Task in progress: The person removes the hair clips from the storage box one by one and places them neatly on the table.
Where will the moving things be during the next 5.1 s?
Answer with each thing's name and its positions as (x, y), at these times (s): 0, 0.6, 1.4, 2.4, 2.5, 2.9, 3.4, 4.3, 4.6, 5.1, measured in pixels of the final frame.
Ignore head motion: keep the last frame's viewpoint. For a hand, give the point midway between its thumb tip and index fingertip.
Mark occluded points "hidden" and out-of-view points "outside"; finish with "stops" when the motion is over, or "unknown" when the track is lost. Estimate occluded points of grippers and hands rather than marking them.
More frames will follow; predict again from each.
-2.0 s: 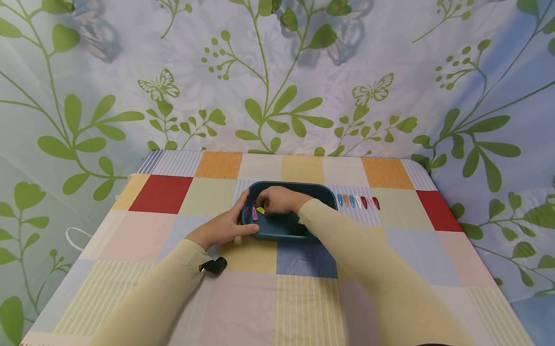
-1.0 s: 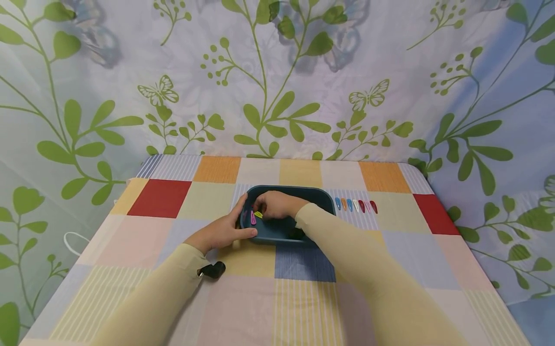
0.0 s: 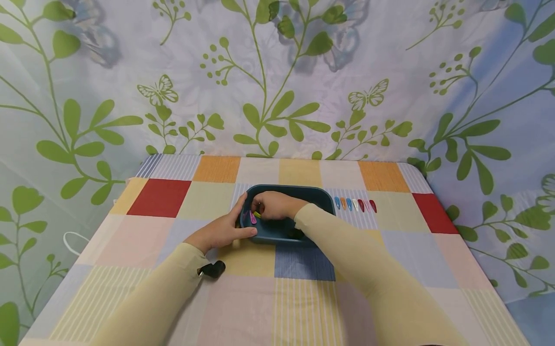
yellow hair clip: (257, 214) (257, 213) (266, 194) (350, 178) (359, 181) (377, 194) (379, 200) stops
right hand: (261, 215) (262, 212) (270, 193) (355, 178) (363, 181) (383, 196) (385, 202) stops

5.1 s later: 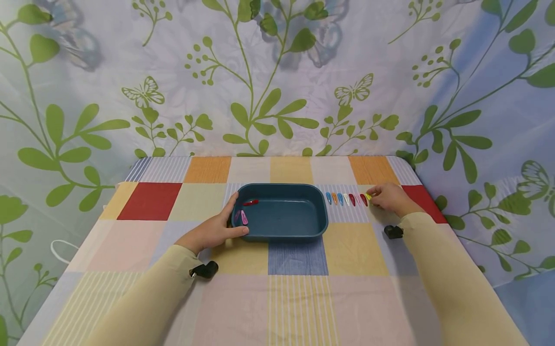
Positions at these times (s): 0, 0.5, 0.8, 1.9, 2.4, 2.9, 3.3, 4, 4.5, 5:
right hand: (375, 199) (374, 199) (374, 198) (374, 200) (374, 201) (368, 186) (329, 178) (284, 186) (267, 189) (255, 199)

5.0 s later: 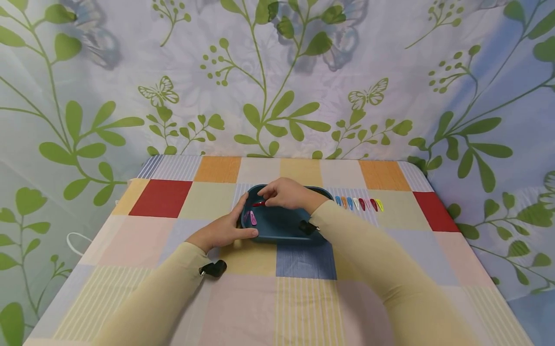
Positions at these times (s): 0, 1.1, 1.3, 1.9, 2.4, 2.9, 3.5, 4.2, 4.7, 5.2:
right hand: (265, 200) (257, 223) (257, 225) (257, 222) (259, 221) (261, 220) (261, 218) (260, 215) (259, 219) (258, 220)

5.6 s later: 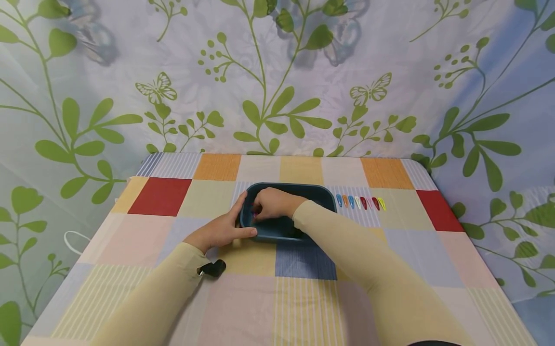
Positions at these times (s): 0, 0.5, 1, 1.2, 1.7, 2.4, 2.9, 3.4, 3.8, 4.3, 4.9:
pink hair clip: (255, 214) (262, 205) (270, 195) (280, 191) (316, 179) (366, 175) (385, 186) (393, 194) (392, 198) stops
right hand: (257, 219) (262, 212) (272, 195) (282, 188) (315, 180) (369, 175) (389, 184) (395, 195) (396, 201) stops

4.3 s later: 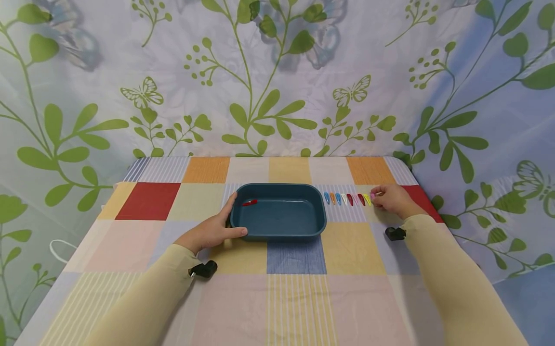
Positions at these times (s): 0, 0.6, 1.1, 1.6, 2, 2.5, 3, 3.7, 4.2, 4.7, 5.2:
right hand: (376, 198) (376, 199) (378, 198) (377, 199) (378, 199) (377, 199) (378, 199) (378, 199) (379, 197) (360, 176) (308, 176)

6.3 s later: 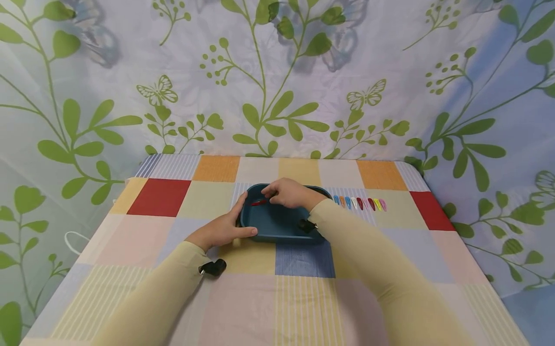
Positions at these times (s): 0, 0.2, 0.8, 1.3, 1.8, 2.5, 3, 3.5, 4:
right hand: (269, 197) (267, 200) (265, 205) (265, 204) (267, 205) (264, 207) (259, 211) stops

